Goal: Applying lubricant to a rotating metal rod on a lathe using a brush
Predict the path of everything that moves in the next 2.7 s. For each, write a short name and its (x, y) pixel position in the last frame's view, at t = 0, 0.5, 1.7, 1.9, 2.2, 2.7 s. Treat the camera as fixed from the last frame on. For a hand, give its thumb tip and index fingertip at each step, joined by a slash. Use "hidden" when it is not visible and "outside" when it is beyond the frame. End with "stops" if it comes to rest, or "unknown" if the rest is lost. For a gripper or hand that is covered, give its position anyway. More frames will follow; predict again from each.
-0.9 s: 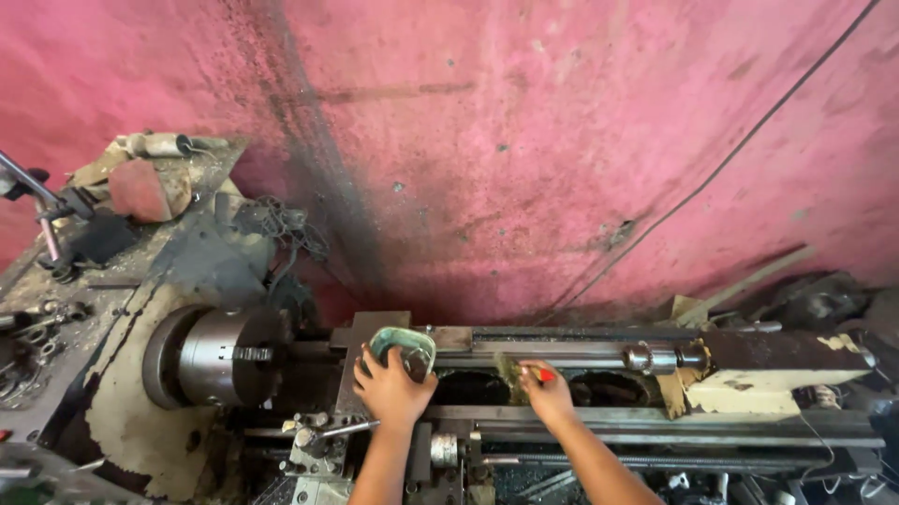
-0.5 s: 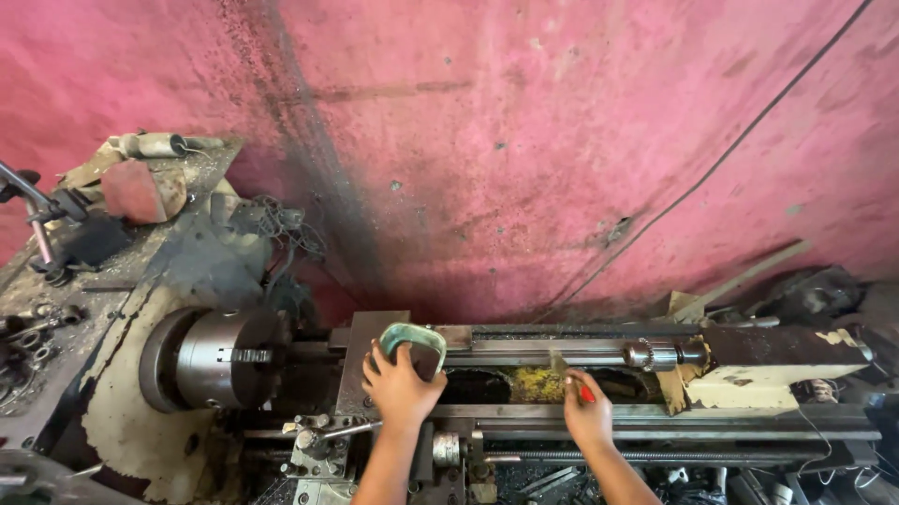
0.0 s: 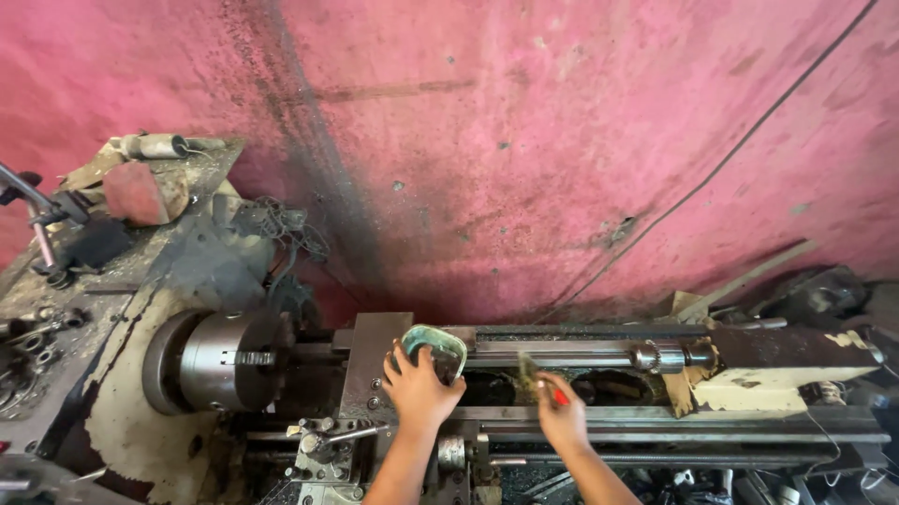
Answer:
red-handled brush: (542, 383) (562, 384) (579, 382) (556, 384) (529, 385) (504, 399)
right hand: (538, 390)/(535, 378) (556, 393)/(553, 379) (575, 385)/(574, 376) (550, 394)/(548, 379) (524, 393)/(521, 377) (495, 397)/(490, 393)

